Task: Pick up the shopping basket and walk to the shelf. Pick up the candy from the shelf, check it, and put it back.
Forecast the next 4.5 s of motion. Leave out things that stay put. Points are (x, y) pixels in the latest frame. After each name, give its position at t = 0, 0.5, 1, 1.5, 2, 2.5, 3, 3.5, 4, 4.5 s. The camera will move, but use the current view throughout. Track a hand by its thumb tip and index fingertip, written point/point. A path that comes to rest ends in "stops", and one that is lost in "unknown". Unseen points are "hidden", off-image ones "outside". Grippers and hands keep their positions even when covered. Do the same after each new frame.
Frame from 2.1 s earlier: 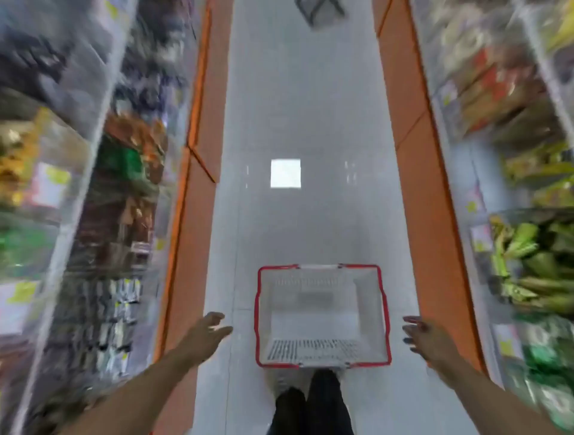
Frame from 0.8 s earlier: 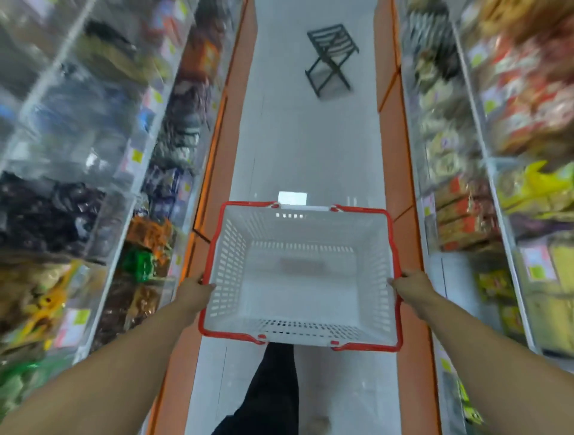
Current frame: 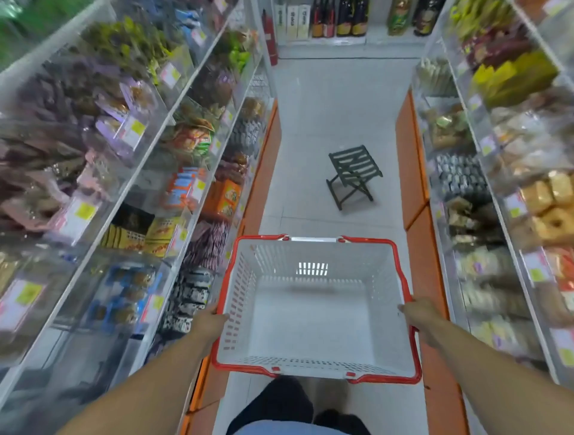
white shopping basket with red handles: (316, 309) (311, 218) (322, 161) (311, 138) (298, 145) (302, 158) (305, 180) (295, 198) (282, 197) (282, 197)
left hand: (228, 320)/(227, 308) (243, 209)/(240, 208) (273, 151)/(266, 153) (277, 140)/(273, 143) (280, 147)/(275, 151) (296, 149)/(292, 155) (299, 176)/(295, 180) (291, 193)/(293, 196) (282, 157)/(279, 160) (262, 147)/(257, 146)
right hand: (402, 311)/(395, 306) (377, 195)/(375, 200) (375, 115)/(372, 120) (340, 79)/(339, 78) (309, 74)/(307, 79) (300, 89)/(302, 94) (301, 124)/(302, 128) (298, 144)/(299, 148) (282, 136)/(278, 137) (254, 142)/(249, 142)

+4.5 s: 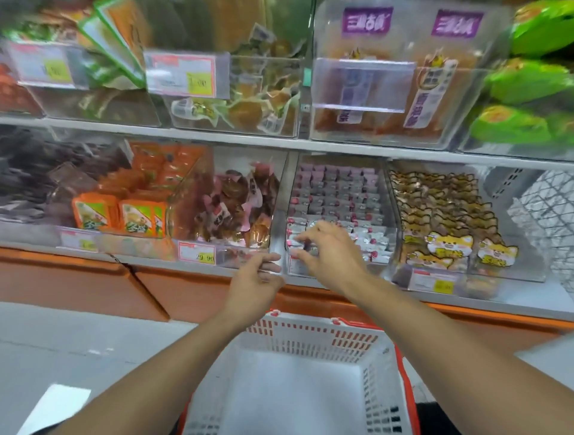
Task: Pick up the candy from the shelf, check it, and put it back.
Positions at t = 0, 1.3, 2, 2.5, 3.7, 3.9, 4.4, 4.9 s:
silver cartoon-print candy bar: (296, 242) (298, 237) (297, 244) (302, 242) (317, 240) (334, 221) (316, 223) (304, 236)
left hand: (281, 276)/(281, 259) (260, 233)/(267, 236) (260, 241)/(265, 239) (275, 245)/(278, 240) (286, 250)/(285, 254) (287, 261)/(293, 248) (299, 280)/(298, 241) (295, 268)/(290, 239)
right hand: (294, 249)/(295, 236) (329, 229)/(325, 230) (311, 249)/(311, 226) (334, 233)/(326, 240) (326, 249)/(324, 233) (350, 213)/(351, 203) (314, 226)/(320, 208) (299, 246)/(302, 226)

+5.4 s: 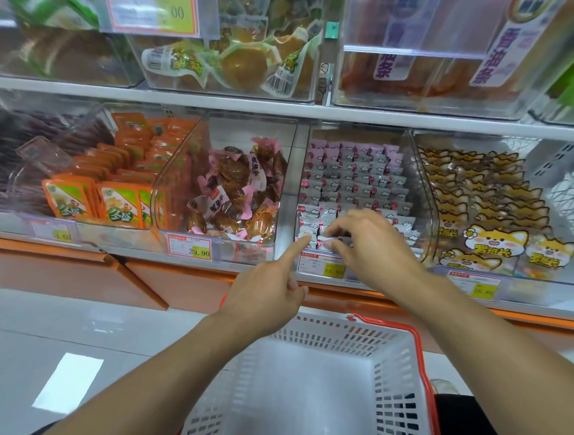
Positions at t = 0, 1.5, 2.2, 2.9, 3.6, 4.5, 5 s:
silver cartoon-print candy bar: (328, 243) (318, 260) (319, 254) (356, 207) (329, 237) hidden hidden
silver cartoon-print candy bar: hidden hidden hidden hidden hidden (340, 237) (326, 237)
left hand: (304, 282)/(310, 227) (269, 256)/(284, 261) (274, 253)/(280, 252) (307, 258)/(307, 246) (325, 292)/(328, 230) (293, 240)/(303, 236) (276, 239)/(286, 247)
right hand: (322, 241)/(324, 237) (341, 274)/(346, 245) (362, 251)/(352, 252) (359, 202)/(384, 183) (337, 236)/(327, 220) (379, 230)/(376, 231) (368, 238)/(367, 239)

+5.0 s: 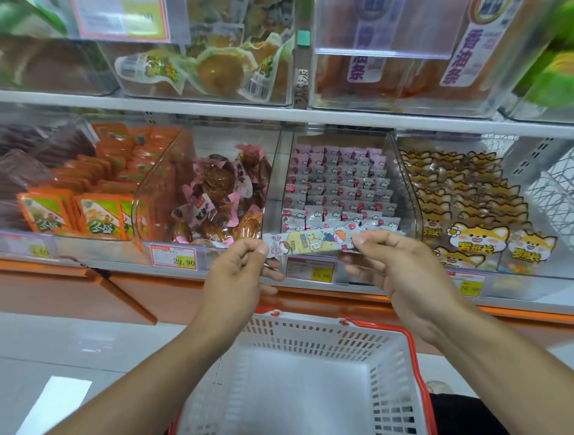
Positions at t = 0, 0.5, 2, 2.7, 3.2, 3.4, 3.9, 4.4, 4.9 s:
silver cartoon-print candy bar: (311, 240) (304, 241) (305, 273) (337, 243) (334, 249) stops
silver cartoon-print candy bar: hidden hidden hidden hidden (352, 249) (358, 234) (337, 235) (326, 237) (335, 248)
left hand: (261, 245)/(272, 253) (260, 240)/(269, 250) (272, 261)/(294, 265) (314, 300)/(312, 237) (324, 295)/(329, 236) (324, 293)/(332, 236) (294, 249)/(302, 251) (277, 245)/(288, 251) (317, 265)/(313, 245)
right hand: (354, 239)/(352, 241) (343, 248)/(343, 216) (321, 294)/(319, 259) (337, 248)/(332, 229) (352, 240)/(350, 245) (372, 209)/(370, 215) (372, 229)/(369, 229) (369, 235)/(366, 233) (348, 240)/(348, 225)

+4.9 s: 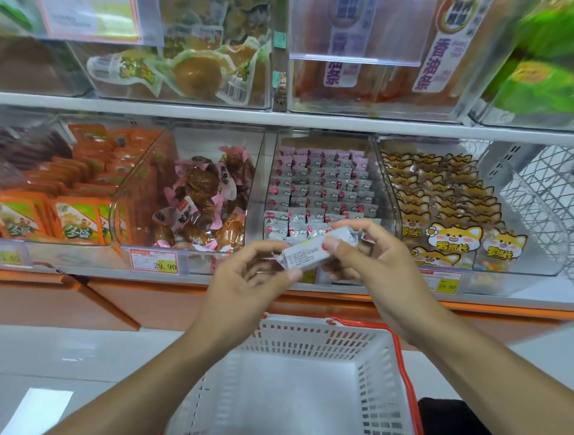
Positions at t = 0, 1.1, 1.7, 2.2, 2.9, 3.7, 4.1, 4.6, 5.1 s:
silver cartoon-print candy bar: (316, 249) (323, 260) (349, 231) (336, 253) stops
silver cartoon-print candy bar: hidden hidden hidden (357, 252) (354, 231) (314, 245) (324, 251) (318, 247) (353, 244)
left hand: (298, 267)/(294, 247) (293, 270)/(307, 283) (329, 312)/(334, 274) (326, 314)/(333, 278) (321, 259)/(317, 247) (272, 250)/(270, 250) (278, 260)/(283, 248) (268, 256)/(280, 261) (296, 260)/(304, 274)
right hand: (328, 242)/(328, 227) (340, 267)/(343, 233) (339, 239)/(347, 215) (351, 244)/(348, 224) (389, 211)/(388, 215) (346, 253)/(351, 232) (341, 251)/(336, 249) (361, 237)/(350, 241) (371, 252)/(369, 234)

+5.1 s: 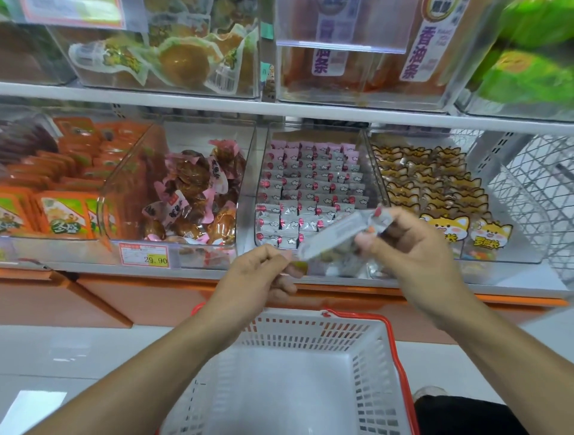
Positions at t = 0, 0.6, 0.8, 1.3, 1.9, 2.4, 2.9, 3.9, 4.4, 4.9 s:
silver cartoon-print candy bar: (343, 233) (356, 228) (353, 235) (347, 244) stops
silver cartoon-print candy bar: hidden hidden hidden (365, 242) (383, 212) (322, 244) (310, 247) (310, 250) (352, 242) (372, 226)
left hand: (287, 252)/(295, 265) (321, 311)/(329, 264) (325, 315)/(330, 275) (328, 314)/(330, 283) (317, 279)/(323, 262) (272, 246)/(284, 260) (256, 242)/(269, 253) (273, 237)/(287, 249) (308, 270)/(317, 282) (334, 303)/(337, 267)
right hand: (360, 241)/(358, 223) (360, 231)/(363, 212) (352, 249)/(351, 226) (372, 241)/(366, 233) (413, 192)/(408, 189) (364, 233)/(358, 235) (329, 265)/(332, 228) (341, 247)/(338, 231) (362, 243)/(374, 219) (364, 239)/(368, 216)

